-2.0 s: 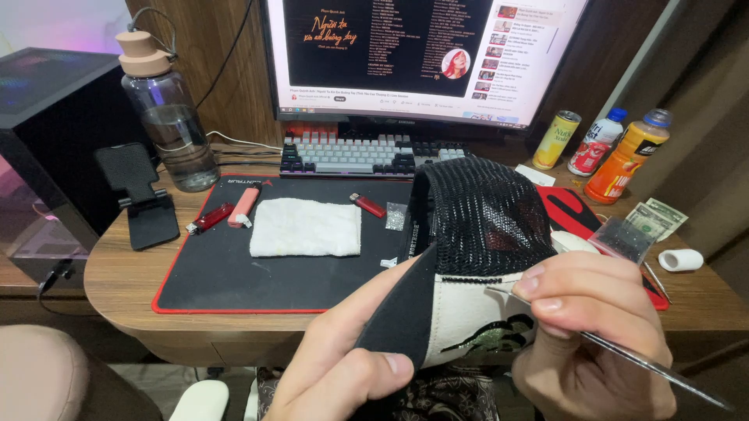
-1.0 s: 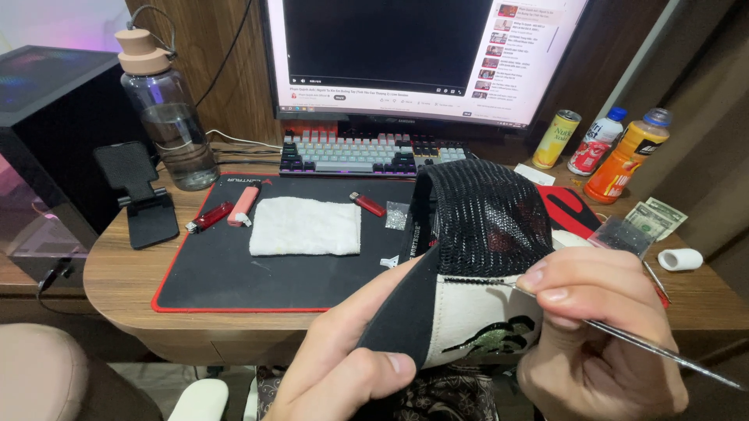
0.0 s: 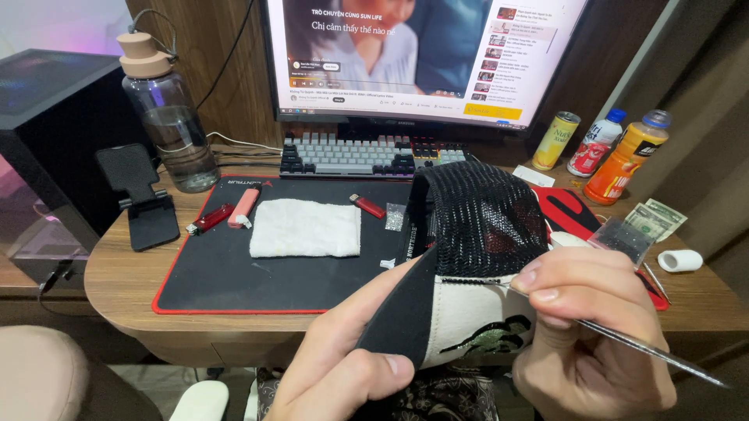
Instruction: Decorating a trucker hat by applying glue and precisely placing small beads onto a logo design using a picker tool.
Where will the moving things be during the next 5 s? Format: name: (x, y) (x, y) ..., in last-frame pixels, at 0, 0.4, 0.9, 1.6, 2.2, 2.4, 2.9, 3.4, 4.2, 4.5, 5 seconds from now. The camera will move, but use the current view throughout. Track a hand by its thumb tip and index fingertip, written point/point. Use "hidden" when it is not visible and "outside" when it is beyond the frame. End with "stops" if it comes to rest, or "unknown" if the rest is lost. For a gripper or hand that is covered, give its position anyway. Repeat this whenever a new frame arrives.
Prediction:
black and white trucker hat: (462, 270) (466, 270) (428, 256) (365, 212) (404, 225) (438, 256) (447, 257) stops
metal tweezers: (609, 333) (638, 335) (605, 228) (501, 218) (560, 189) (585, 275) (562, 309) (561, 308) (557, 305) stops
left hand: (397, 373)/(435, 260) (388, 364)/(415, 264) (397, 325)/(398, 222) (391, 283)/(322, 215) (398, 309)/(356, 217) (419, 358)/(401, 235) (435, 392)/(428, 247) stops
right hand: (555, 295)/(549, 299) (581, 302)/(585, 307) (572, 222)/(561, 215) (488, 239)/(515, 260) (545, 200)/(529, 199) (551, 269)/(537, 241) (518, 272)/(509, 272) (516, 270)/(509, 266) (516, 271)/(504, 266) stops

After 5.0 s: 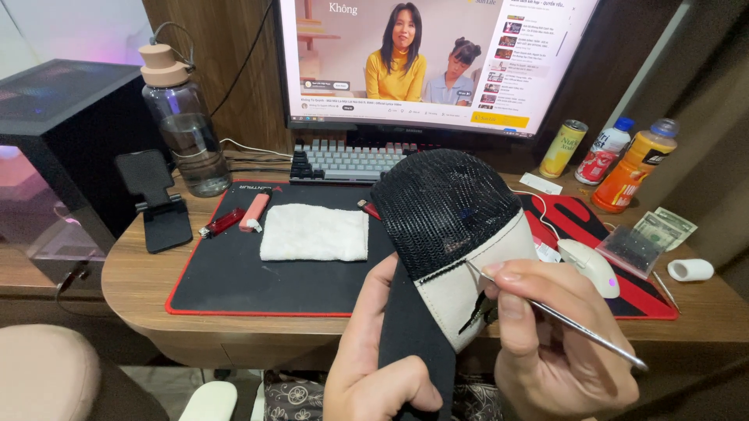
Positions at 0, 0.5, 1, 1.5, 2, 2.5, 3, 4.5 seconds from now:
black and white trucker hat: (447, 267) (440, 270) (399, 246) (395, 235) (395, 228) (388, 208) (461, 160) (439, 179)
metal tweezers: (557, 316) (619, 217) (509, 265) (503, 265) (506, 268) stops
left hand: (435, 397)/(429, 253) (410, 351)/(390, 240) (385, 299)/(359, 217) (394, 305)/(364, 221) (377, 291)/(342, 211) (388, 238)/(373, 206) (218, 236)/(206, 209) (135, 146)/(149, 171)
right hand: (517, 281)/(507, 276) (606, 209)/(594, 205) (508, 277)/(527, 287) (506, 277)/(517, 279) (461, 235)/(447, 280) (440, 238)/(409, 238) (513, 184)/(507, 203) (491, 211)/(473, 211)

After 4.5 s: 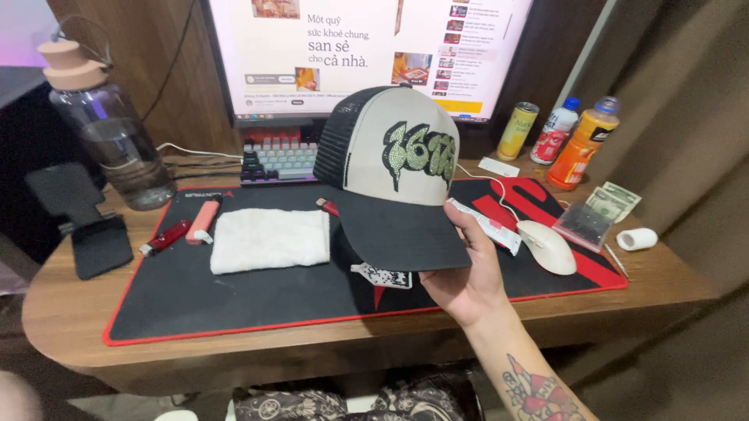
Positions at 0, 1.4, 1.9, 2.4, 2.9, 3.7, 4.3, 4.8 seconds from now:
black and white trucker hat: (392, 175) (296, 190) (333, 216) (358, 254) (355, 252) (393, 263) (408, 261) (410, 263)
B-7000 glue tube: (487, 227) (467, 222) (467, 216) (516, 169) (453, 335) (653, 253) (552, 385) (555, 380)
left hand: outside/(7, 214) (232, 197)/(268, 187) (282, 221)/(307, 212) (287, 235)/(340, 224) (290, 262)/(347, 223) (367, 302)/(369, 260) (426, 380)/(434, 292) (435, 399)/(423, 319)
right hand: (446, 204)/(429, 206) (477, 213)/(482, 199) (467, 226)/(471, 192) (519, 209)/(578, 101) (431, 269)/(493, 216) (637, 237)/(615, 175) (498, 353)/(531, 292) (519, 374)/(526, 297)

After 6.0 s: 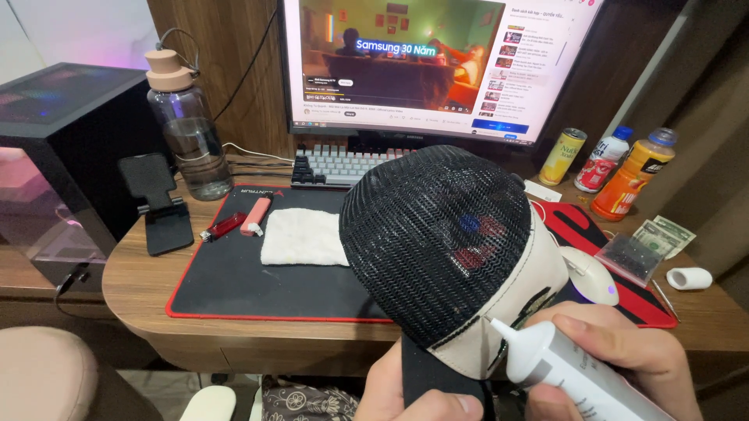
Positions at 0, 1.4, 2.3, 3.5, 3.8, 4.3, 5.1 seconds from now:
right hand: (542, 385)/(555, 316) (532, 376)/(550, 311) (531, 372)/(538, 313) (537, 372)/(558, 313) (545, 365)/(569, 316) (540, 373)/(544, 314) (548, 362)/(553, 317)

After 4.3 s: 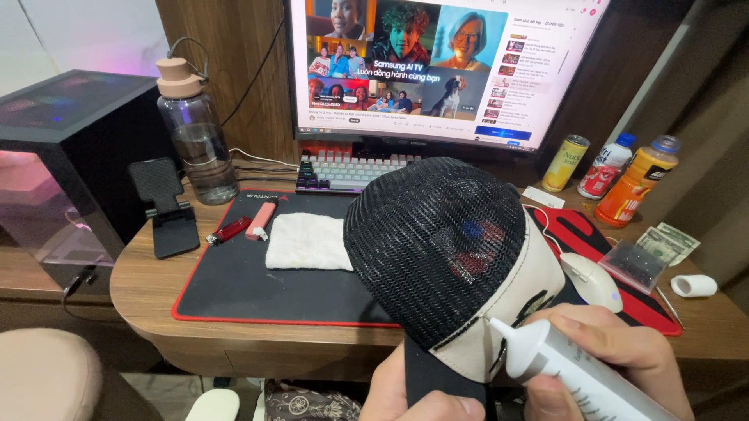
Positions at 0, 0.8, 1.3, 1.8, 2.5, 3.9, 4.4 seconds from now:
B-7000 glue tube: (583, 374) (590, 369) (591, 368) (595, 370) (600, 367) (608, 363) (615, 354)
right hand: (541, 378)/(545, 318) (549, 367)/(554, 321) (554, 364)/(563, 318) (557, 364)/(568, 317) (555, 364)/(559, 323) (554, 354)/(535, 341) (579, 339)/(603, 324)

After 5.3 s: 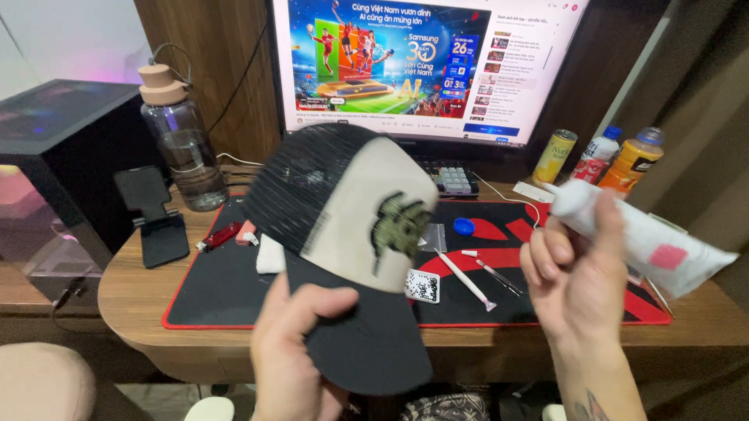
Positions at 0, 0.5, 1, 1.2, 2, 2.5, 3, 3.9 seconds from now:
black and white trucker hat: (345, 246) (275, 215) (230, 197) (239, 197) (274, 205) (270, 197) (293, 200) (315, 207)
B-7000 glue tube: (641, 236) (532, 206) (499, 220) (496, 233) (512, 247) stops
white bead picker pen: (465, 280) (465, 280) (465, 280) (465, 280) (456, 264) (455, 230) (468, 236) (438, 243)
left hand: (343, 296)/(332, 252) (274, 255)/(266, 227) (224, 232)/(204, 224) (232, 231)/(212, 222) (266, 241)/(257, 217) (260, 235)/(250, 213) (281, 232)/(265, 229) (305, 238)/(293, 211)
right hand: (608, 194)/(571, 228) (552, 250)/(565, 163) (492, 241)/(487, 210) (489, 251)/(493, 218) (452, 267)/(456, 260) (471, 232)/(460, 197) (435, 246)/(436, 243) (419, 263)/(421, 268)

